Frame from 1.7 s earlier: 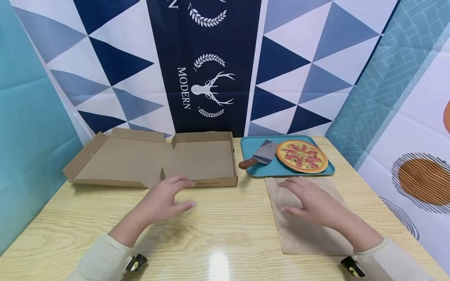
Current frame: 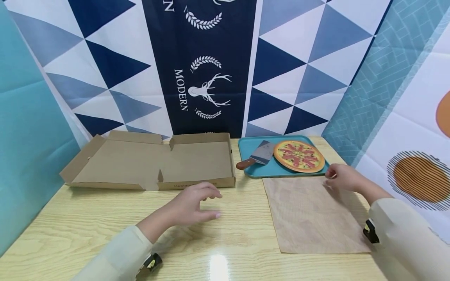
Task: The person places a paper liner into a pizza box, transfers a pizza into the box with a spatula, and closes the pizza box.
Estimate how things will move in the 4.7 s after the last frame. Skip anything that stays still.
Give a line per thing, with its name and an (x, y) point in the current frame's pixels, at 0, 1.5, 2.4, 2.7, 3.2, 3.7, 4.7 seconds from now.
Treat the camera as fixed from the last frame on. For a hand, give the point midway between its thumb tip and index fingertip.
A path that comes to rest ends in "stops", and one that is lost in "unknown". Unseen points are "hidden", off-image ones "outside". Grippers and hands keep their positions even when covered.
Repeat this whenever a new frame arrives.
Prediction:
brown paper liner: (311, 212) (306, 216) (282, 204) (269, 200) (242, 186) (231, 181) (222, 158)
left hand: (228, 206) (233, 205) (230, 194) (226, 190) (217, 193) (214, 186) (206, 170)
right hand: (333, 180) (338, 172) (328, 160) (316, 157) (294, 153) (281, 149) (264, 162)

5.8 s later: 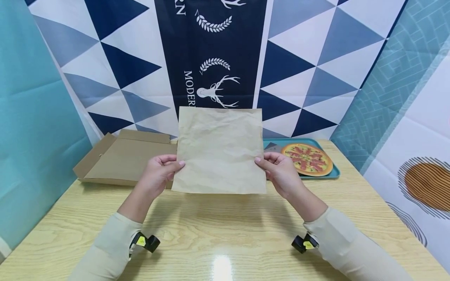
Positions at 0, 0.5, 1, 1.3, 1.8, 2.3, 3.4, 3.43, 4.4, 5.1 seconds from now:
brown paper liner: (220, 150) (213, 141) (205, 134) (202, 136) (204, 140) (203, 146) (197, 154) (197, 155) (201, 160) (201, 161)
left hand: (190, 162) (177, 156) (170, 166) (170, 170) (176, 172) stops
right hand: (264, 158) (256, 148) (244, 141) (238, 139) (235, 134) (229, 132) (222, 143) (223, 143) (229, 152) (226, 159)

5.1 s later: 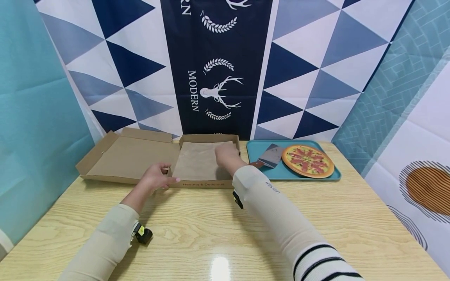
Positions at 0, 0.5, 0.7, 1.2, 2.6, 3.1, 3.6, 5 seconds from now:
left hand: (182, 172) (181, 172) (181, 172) (182, 172) (182, 170) (182, 168) (191, 168) (236, 171)
right hand: (228, 159) (220, 172) (224, 173) (228, 172) (221, 165) (227, 167) (238, 167) (281, 166)

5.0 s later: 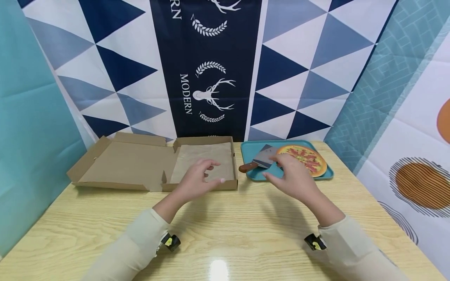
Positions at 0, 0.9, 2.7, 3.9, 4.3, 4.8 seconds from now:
left hand: (230, 172) (240, 163) (266, 160) (265, 170) (260, 172) (258, 176)
right hand: (274, 167) (300, 157) (340, 164) (339, 172) stops

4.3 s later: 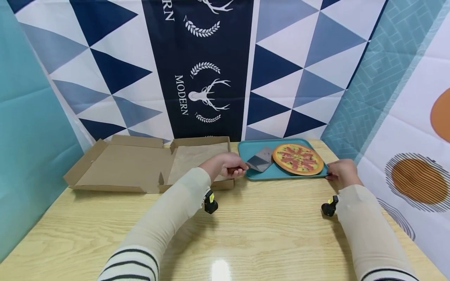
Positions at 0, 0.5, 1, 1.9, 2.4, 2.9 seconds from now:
metal spatula with wooden handle: (254, 162) (255, 165) (254, 165) (247, 167) (247, 168) (255, 168)
left hand: (256, 171) (254, 175) (249, 172) (234, 170) (235, 168) (244, 170)

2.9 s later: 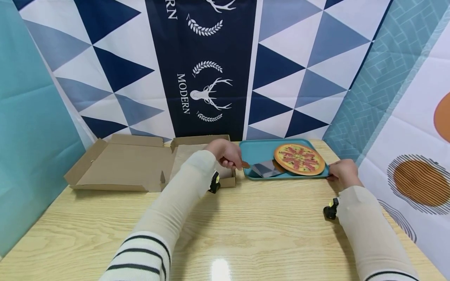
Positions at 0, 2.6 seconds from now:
metal spatula with wooden handle: (257, 168) (282, 164)
round toy pizza: (300, 159) (301, 148)
left hand: (245, 170) (284, 175)

